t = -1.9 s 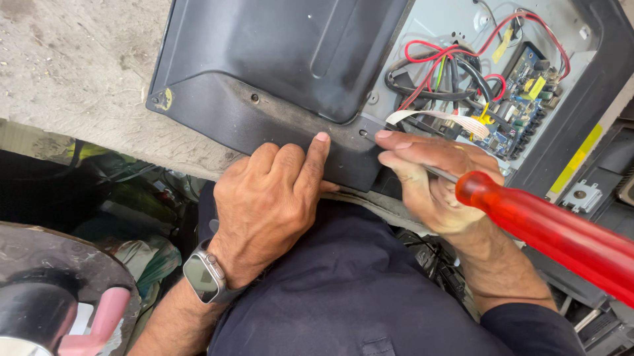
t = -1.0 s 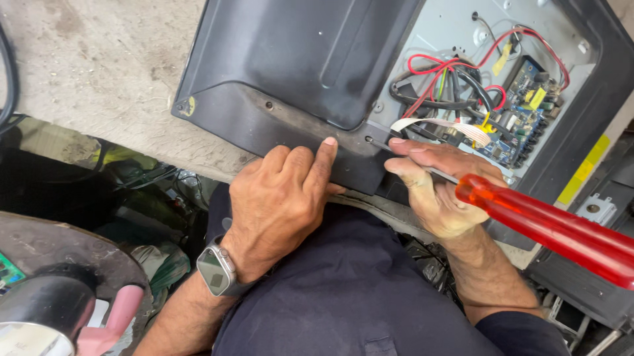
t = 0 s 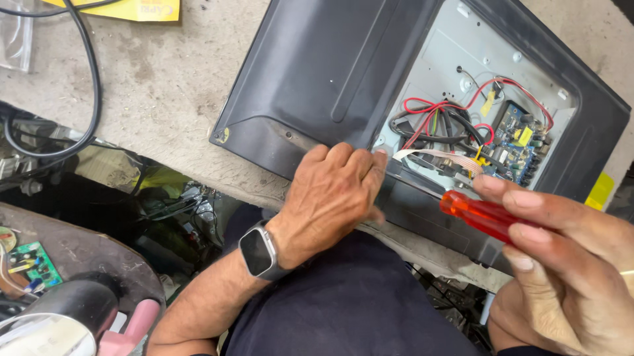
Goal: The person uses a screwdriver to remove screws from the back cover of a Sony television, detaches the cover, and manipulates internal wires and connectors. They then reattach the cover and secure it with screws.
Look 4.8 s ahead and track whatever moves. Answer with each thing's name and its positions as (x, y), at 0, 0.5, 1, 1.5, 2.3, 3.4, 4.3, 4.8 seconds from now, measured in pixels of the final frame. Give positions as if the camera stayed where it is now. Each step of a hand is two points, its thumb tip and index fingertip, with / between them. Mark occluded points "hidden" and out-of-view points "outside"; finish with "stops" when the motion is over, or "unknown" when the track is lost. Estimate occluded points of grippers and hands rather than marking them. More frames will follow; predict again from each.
red-handled screwdriver: (471, 211) (478, 232) (480, 209) (449, 196) (456, 211) (511, 225) (410, 192) (328, 214)
left hand: (373, 211)/(375, 160) (344, 235)/(325, 183) (350, 230)/(334, 179) (348, 222)/(341, 163) (349, 233)/(342, 167) (220, 133)/(234, 137) (230, 145)/(231, 138) (300, 172)/(308, 142)
right hand: (520, 245)/(518, 236) (510, 226)/(521, 181) (485, 224)/(512, 182) (500, 239)/(525, 193) (449, 231)/(491, 188) (529, 260)/(551, 241) (422, 214)/(443, 190) (361, 282)/(333, 261)

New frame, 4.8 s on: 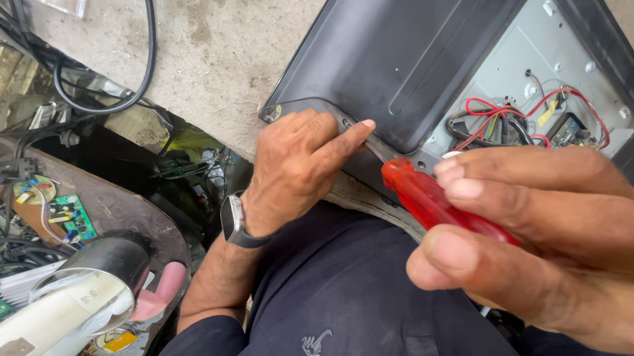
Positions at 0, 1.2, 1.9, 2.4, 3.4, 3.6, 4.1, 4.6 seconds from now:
red-handled screwdriver: (421, 196) hidden (424, 135) (450, 142) (432, 188) (431, 154) (392, 176) (545, 130)
left hand: (355, 149)/(375, 119) (315, 146)/(316, 117) (329, 139)/(325, 101) (321, 134)/(304, 111) (325, 143)/(304, 115) (324, 136)/(299, 110) (354, 145)/(335, 114) (284, 114)/(319, 84)
right hand: (438, 266)/(445, 244) (388, 216)/(352, 174) (392, 199)/(391, 147) (393, 185)/(397, 140) (403, 222)/(353, 264) (391, 194)/(348, 197) (374, 186)/(415, 136) (494, 154)/(513, 118)

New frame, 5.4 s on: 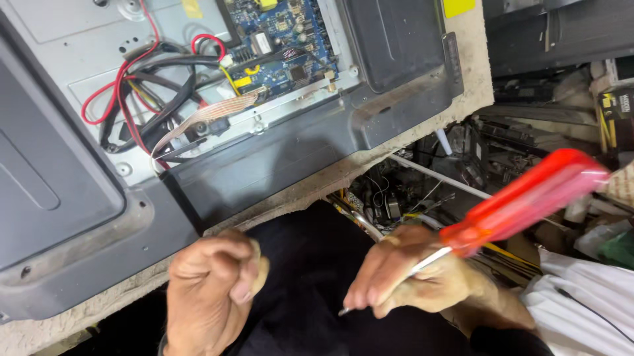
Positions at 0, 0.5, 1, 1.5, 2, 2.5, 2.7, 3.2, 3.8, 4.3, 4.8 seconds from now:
red-handled screwdriver: (480, 227) (614, 177) (613, 136) (615, 106) (600, 78) (545, 119) (547, 115) (534, 107) (525, 106) (523, 112) (512, 72)
small black screw: hidden hidden (447, 162) (463, 143) (428, 107) (388, 107) (391, 105) (381, 101) (372, 98) (372, 93) (372, 92)
left hand: (222, 259)/(242, 255) (400, 172)/(405, 173) (440, 159)/(443, 163) (465, 151)/(466, 141) (390, 156)/(373, 133) (375, 164)/(361, 138) (372, 165)/(360, 139) (377, 154)/(363, 130) (379, 153)/(366, 129) stops
right hand: (383, 312)/(378, 298) (490, 186)/(508, 172) (501, 155)/(519, 144) (512, 136)/(522, 121) (486, 100)/(497, 87) (422, 117)/(437, 104) (427, 117)/(443, 103) (415, 113)/(430, 98) (404, 110)/(418, 95) (397, 106)/(410, 93) (393, 98)/(411, 75)

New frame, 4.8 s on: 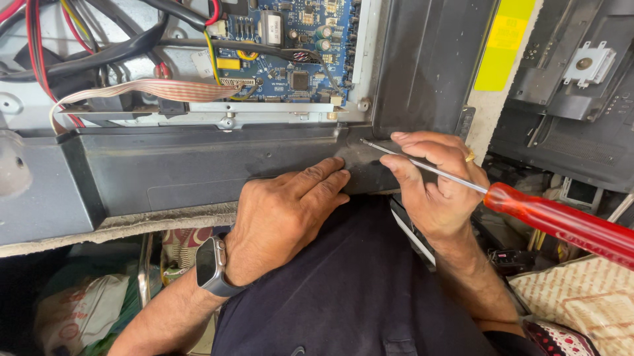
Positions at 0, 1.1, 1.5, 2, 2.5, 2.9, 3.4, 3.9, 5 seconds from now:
red-handled screwdriver: (505, 200) (485, 189) (488, 133) (426, 121) (490, 153) (479, 138) (463, 132) (482, 136) (441, 129)
left hand: (343, 203)/(342, 174) (344, 184)/(342, 160) (353, 180)/(351, 163) (425, 165)/(431, 153) (399, 147)/(401, 143) (384, 136)/(381, 133) (371, 135)/(376, 132) (364, 141)/(384, 133) (349, 141)/(364, 131)
right hand: (382, 158)/(410, 146) (393, 161)/(396, 151) (396, 146)/(390, 137) (368, 146)/(380, 124) (478, 217)/(540, 202) (496, 223)/(599, 223) (468, 238)/(556, 225) (485, 224)/(586, 212) (462, 212)/(534, 200)

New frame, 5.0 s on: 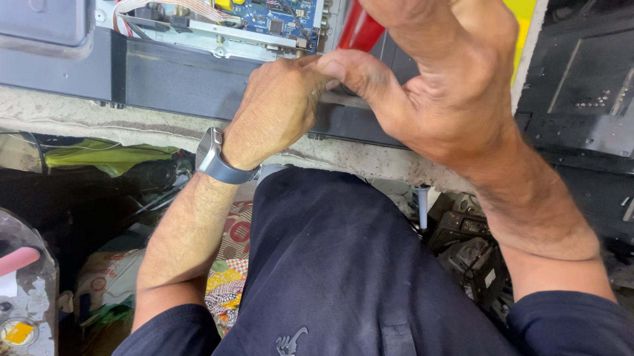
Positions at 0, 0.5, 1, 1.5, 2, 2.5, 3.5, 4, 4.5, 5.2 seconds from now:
red-handled screwdriver: (361, 32) (343, 25) (363, 22) (363, 28) (344, 18) outside hidden hidden hidden hidden
Sony back cover panel with brackets: hidden hidden hidden hidden (486, 280) (486, 280) (486, 280) (486, 280) (490, 287) (496, 297)
left hand: (318, 85)/(332, 79) (335, 78)/(340, 85) (345, 96)/(342, 111) (338, 105)/(333, 112) (325, 102)/(319, 110) (253, 81)/(258, 80) unknown
right hand: (348, 70)/outside (479, 72)/(494, 40) (442, 117)/(447, 100) (459, 129)/(448, 105) (445, 150)/(443, 143) (467, 134)/(466, 128) (499, 109)/(492, 114) (518, 127)/(500, 126) (459, 158)/(444, 138) (496, 299)/(485, 289)

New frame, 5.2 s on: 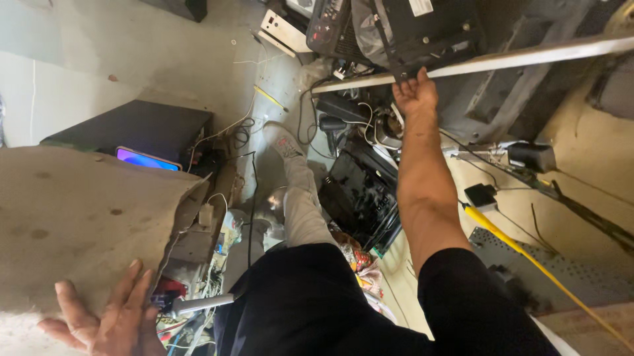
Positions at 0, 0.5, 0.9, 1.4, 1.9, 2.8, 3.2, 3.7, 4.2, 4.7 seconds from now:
Sony back cover panel with brackets: (426, 30) outside (177, 162) outside outside outside outside outside outside outside
left hand: (145, 296)/(121, 275) (181, 287)/(155, 253) outside outside outside outside outside outside outside outside
right hand: (427, 38)/(409, 43) (391, 57)/(403, 38) (160, 142)/(153, 115) outside outside outside outside outside outside outside

